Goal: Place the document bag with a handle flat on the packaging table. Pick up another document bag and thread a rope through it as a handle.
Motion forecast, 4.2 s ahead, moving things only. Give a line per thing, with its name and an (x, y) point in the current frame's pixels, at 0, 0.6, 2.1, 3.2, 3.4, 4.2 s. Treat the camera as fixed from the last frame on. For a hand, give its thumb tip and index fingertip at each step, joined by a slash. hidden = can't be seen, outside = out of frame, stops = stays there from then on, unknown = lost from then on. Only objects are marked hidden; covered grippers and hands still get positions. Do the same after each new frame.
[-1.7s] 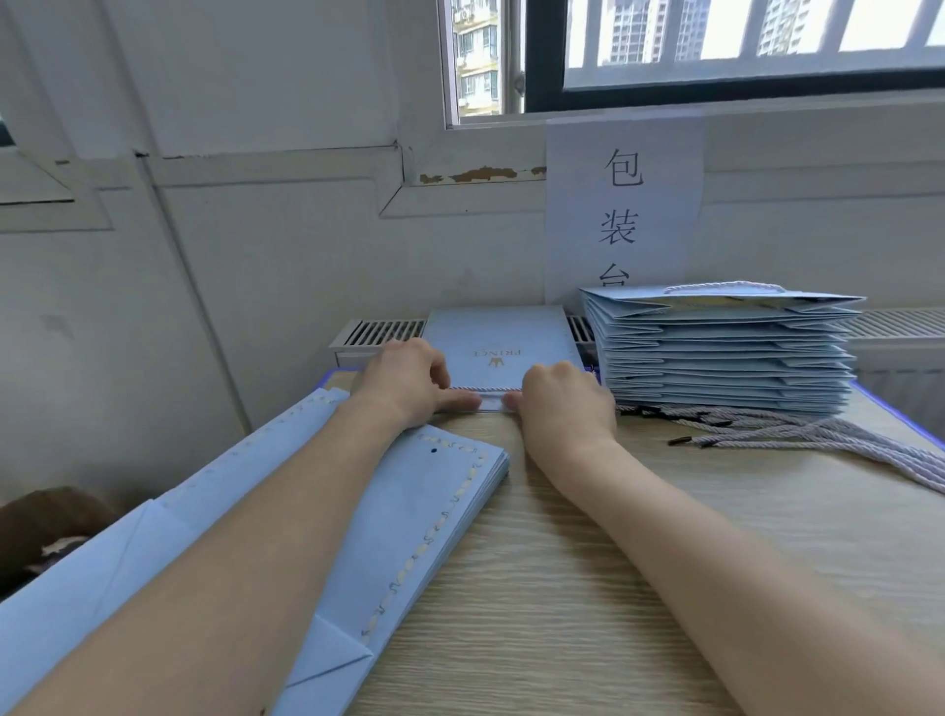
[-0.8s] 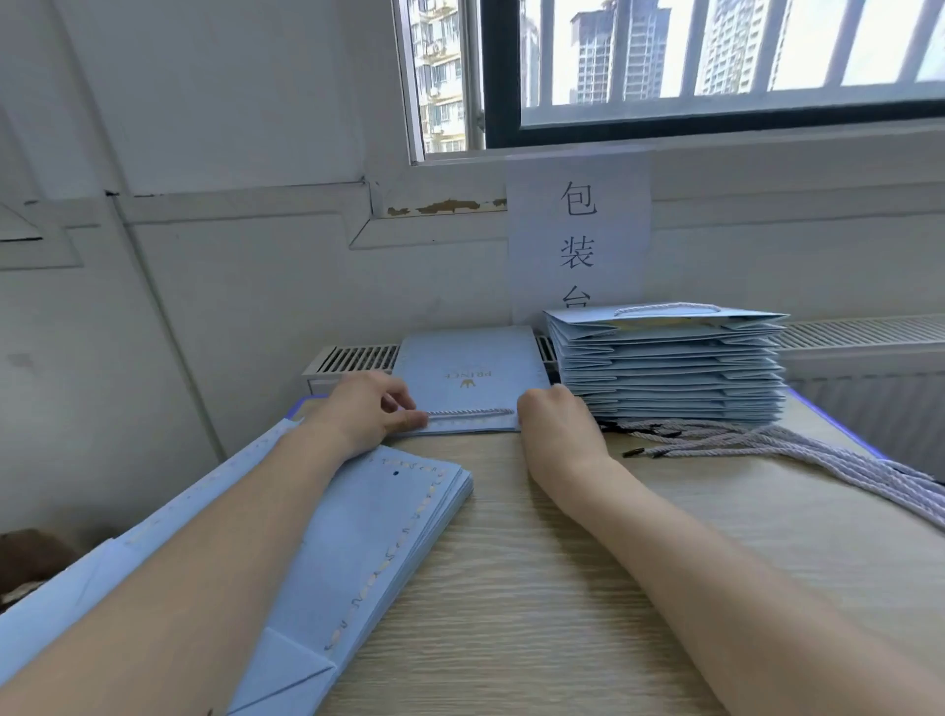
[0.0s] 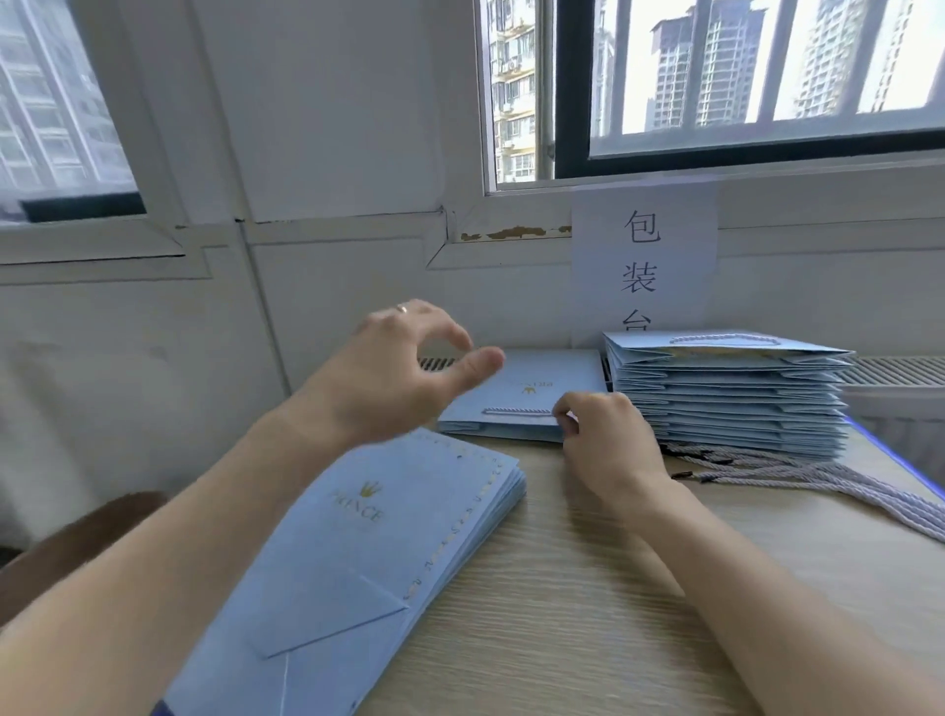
light blue paper bag with gold logo: (325, 554) (319, 542) (721, 596) (629, 525) (627, 520) (555, 490)
left hand: (508, 354)/(474, 352) (285, 710)/(288, 567) outside/(691, 467) (546, 598)/(600, 588) (534, 599)/(603, 569) (529, 536)/(562, 482)
right hand: (582, 424)/(558, 415) (513, 507)/(477, 477) (781, 599)/(758, 528) (709, 661)/(656, 601) (708, 633)/(662, 538) (751, 471)/(708, 454)

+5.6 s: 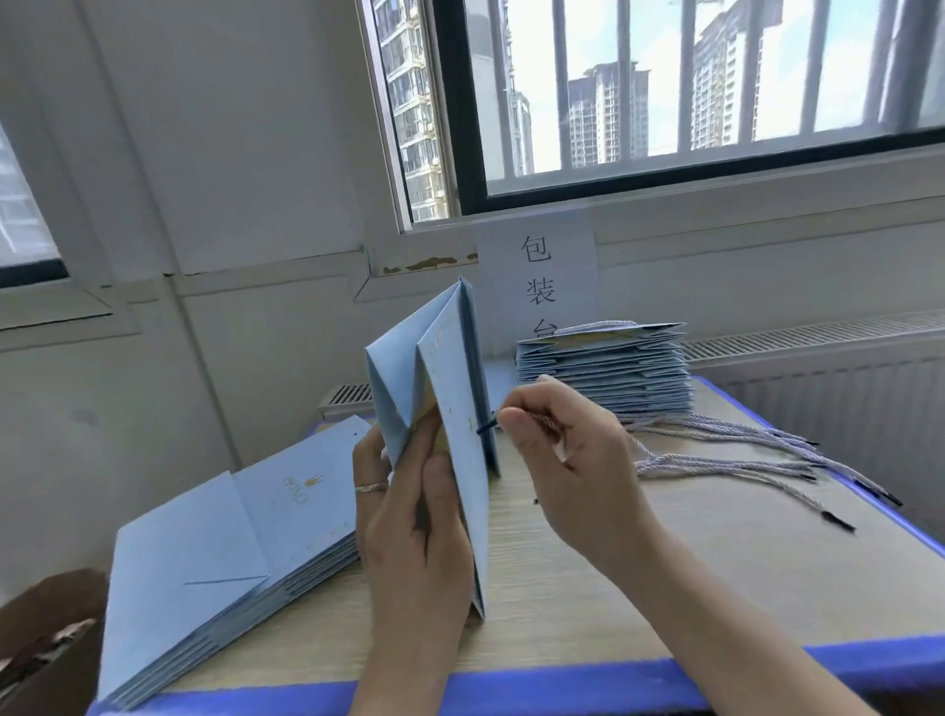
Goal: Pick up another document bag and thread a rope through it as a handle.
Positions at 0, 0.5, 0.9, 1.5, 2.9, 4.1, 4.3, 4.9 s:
light blue paper bag with gold logo: (440, 435) (452, 426) (468, 424) (460, 424) (450, 425) (469, 429) (483, 430) (491, 428)
twisted rope with black tips: (613, 461) (607, 452) (595, 453) (576, 434) (521, 430) (523, 423) (549, 422) (566, 438)
left hand: (433, 452)/(447, 395) (467, 459)/(457, 393) (473, 426)/(474, 402) (460, 493)/(470, 471) (473, 526)/(469, 503) (500, 546)/(503, 532) (509, 547)/(511, 531) (526, 573)/(516, 531)
right hand: (504, 405)/(499, 415) (498, 398)/(489, 401) (497, 402)/(488, 407) (557, 421)/(575, 435) (523, 477)/(537, 510) (524, 516)/(530, 532) (515, 528)/(523, 528) (505, 570)/(544, 577)

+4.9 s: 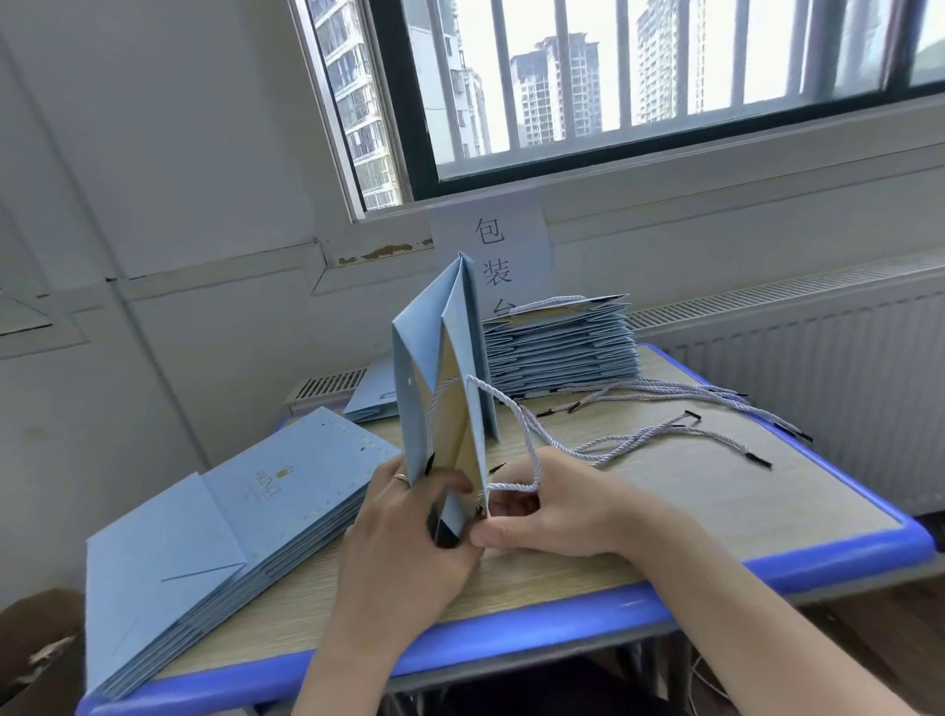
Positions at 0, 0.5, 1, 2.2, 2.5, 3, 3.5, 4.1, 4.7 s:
light blue paper bag with gold logo: (447, 406) (453, 407) (445, 409) (408, 397) (417, 397) (411, 400) (411, 398) (414, 395) (439, 405)
twisted rope with black tips: (517, 409) (519, 395) (510, 397) (463, 404) (468, 408) (454, 428) (451, 430) (453, 427) (437, 426)
left hand: (488, 534)/(477, 497) (490, 532)/(491, 513) (445, 448)/(442, 477) (452, 450)/(453, 463) (416, 412)/(425, 391) (429, 445)/(444, 449) (437, 453)/(446, 456) (445, 456)/(460, 452) (435, 460)/(431, 501)
right hand: (468, 533)/(504, 535) (484, 517)/(527, 521) (503, 521)/(531, 525) (480, 522)/(533, 522) (484, 528)/(530, 528) (484, 526)/(534, 523) (482, 524)/(532, 525) (474, 519)/(528, 524) (466, 510)/(543, 519)

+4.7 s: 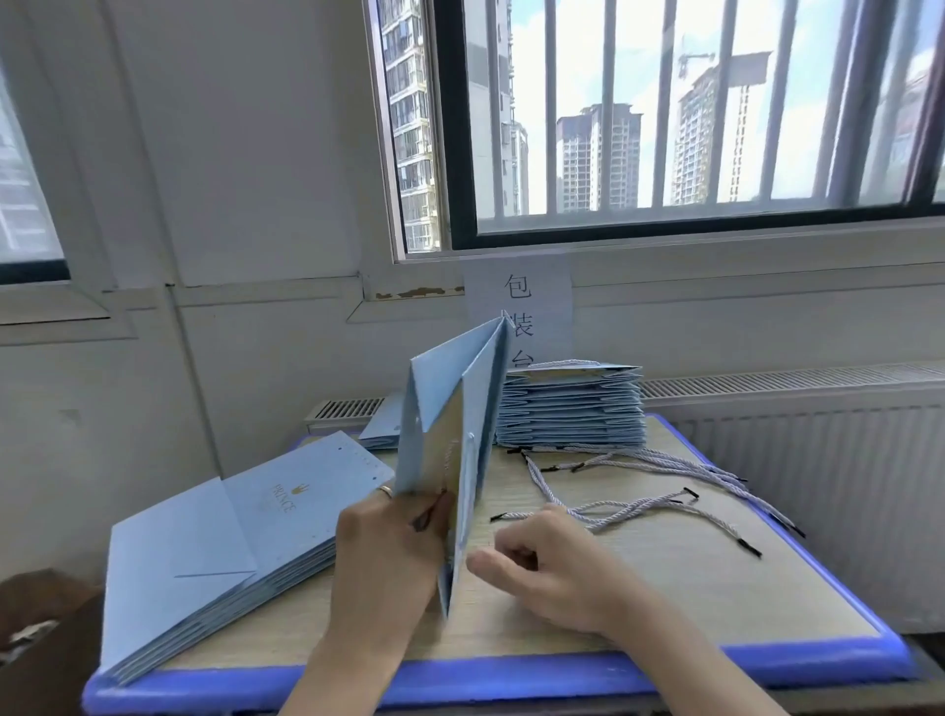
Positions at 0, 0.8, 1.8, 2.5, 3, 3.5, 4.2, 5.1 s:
light blue paper bag with gold logo: (455, 450) (451, 392) (401, 441) (400, 447) (399, 451) (397, 447) (395, 451) (411, 440)
twisted rope with black tips: (594, 515) hidden hidden (586, 514) (511, 507) (468, 526) (444, 490) (509, 452)
left hand: (444, 501)/(435, 539) (416, 259)/(432, 311) (387, 454)/(410, 445) (386, 448)/(396, 419) (390, 445)/(390, 407) (396, 441)/(388, 400) (386, 446)/(399, 422) (396, 477)/(415, 481)
right hand: (467, 553)/(536, 573) (498, 360)/(513, 372) (484, 481)/(463, 442) (490, 504)/(491, 511) (485, 452)/(478, 452) (432, 424)/(427, 423) (438, 497)/(441, 494) (509, 450)/(520, 511)

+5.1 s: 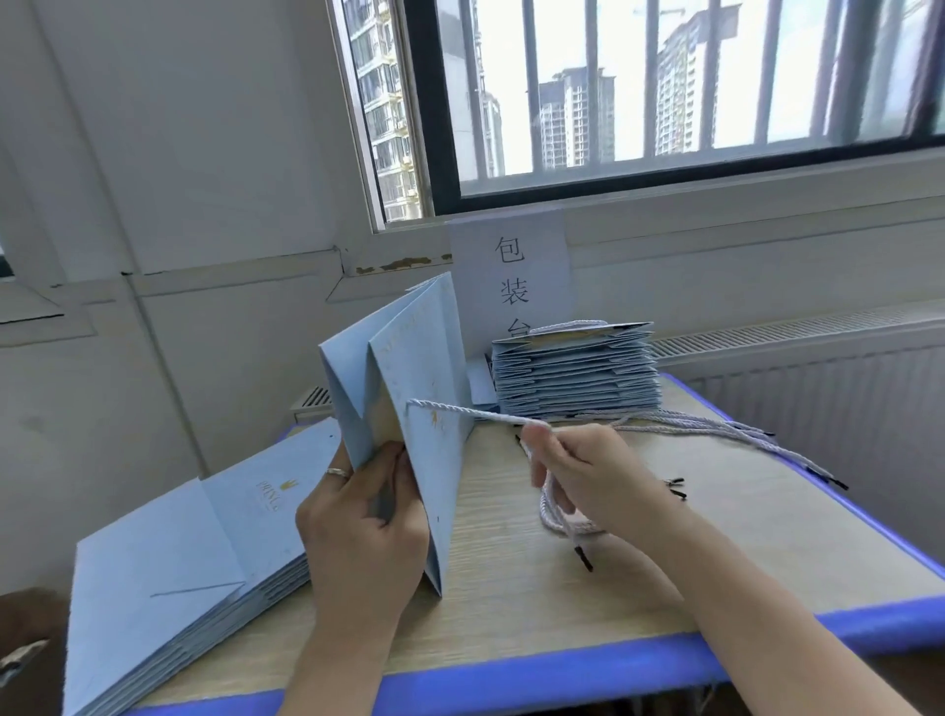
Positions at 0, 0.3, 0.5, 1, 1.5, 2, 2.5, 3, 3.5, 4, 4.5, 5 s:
light blue paper bag with gold logo: (411, 418) (424, 410) (432, 411) (431, 412) (434, 412) (434, 411) (434, 411) (439, 413) (447, 412) stops
twisted rope with black tips: (524, 422) (516, 430) (518, 446) (500, 439) (491, 440) (486, 440) (485, 435) (502, 438) (510, 439) (523, 439) (520, 431) (511, 432)
left hand: (398, 462)/(419, 465) (417, 463)/(438, 482) (426, 470)/(442, 487) (449, 505)/(465, 502) (453, 512)/(478, 512) (455, 514)/(474, 503) (454, 517)/(476, 504) (468, 515)/(477, 512) (480, 545)/(481, 533) (472, 535)/(490, 530) (466, 520)/(472, 476) (454, 429)/(457, 427)
right hand: (524, 420)/(540, 488) (510, 458)/(533, 500) (504, 506)/(538, 493) (500, 506)/(505, 518) (504, 507)/(516, 526) (494, 511)/(509, 530) (494, 504)/(505, 526) (481, 514)/(490, 525) (471, 578)/(511, 537) (473, 568)/(493, 522) (481, 523)/(508, 517) (496, 528)/(515, 518)

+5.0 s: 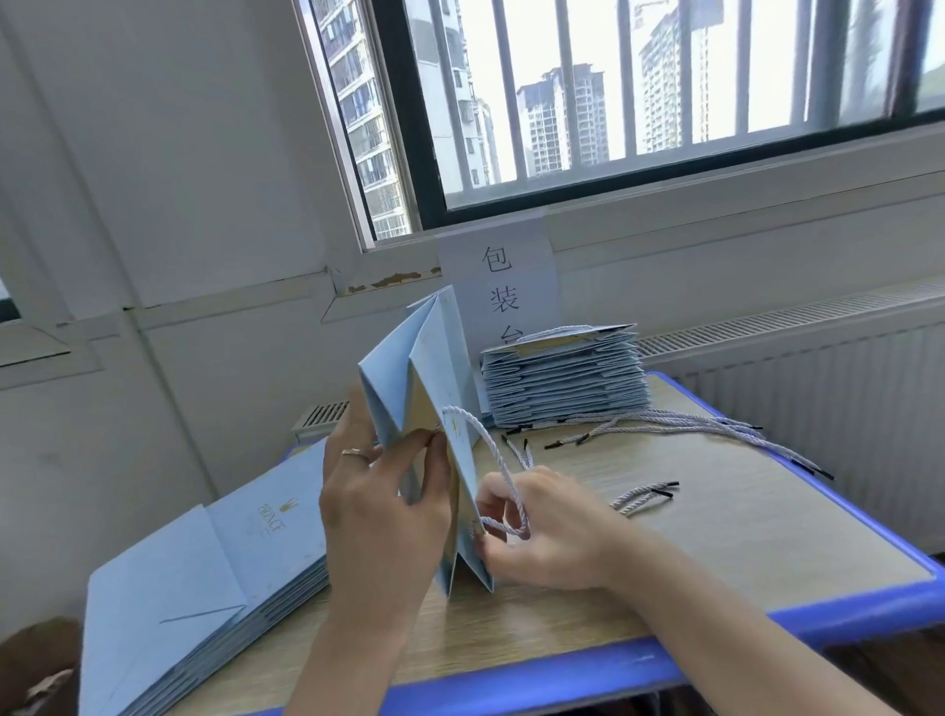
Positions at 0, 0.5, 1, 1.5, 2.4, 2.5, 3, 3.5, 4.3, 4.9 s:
light blue paper bag with gold logo: (428, 428) (423, 428) (421, 427) (431, 428) (419, 427) (413, 428) (429, 431) (427, 435) (348, 415) (386, 419)
twisted rope with black tips: (492, 446) (484, 453) (457, 470) (465, 459) (455, 468) (450, 470) (460, 468) (455, 472) (348, 486) (410, 477)
left hand: (435, 446)/(439, 444) (445, 471)/(439, 458) (442, 475)/(450, 473) (438, 459)/(446, 451) (438, 474)/(449, 476) (433, 483)/(442, 479) (453, 505)/(454, 504) (406, 301)/(381, 318) (218, 410)/(224, 415) (304, 477)/(320, 487)
right hand: (482, 540)/(501, 529) (488, 551)/(538, 550) (490, 555)/(536, 556) (490, 556)/(537, 558) (488, 553)/(538, 560) (486, 554)/(536, 558) (483, 550)/(535, 555) (474, 553)/(531, 555) (491, 406)/(488, 463) (490, 414)/(511, 454)

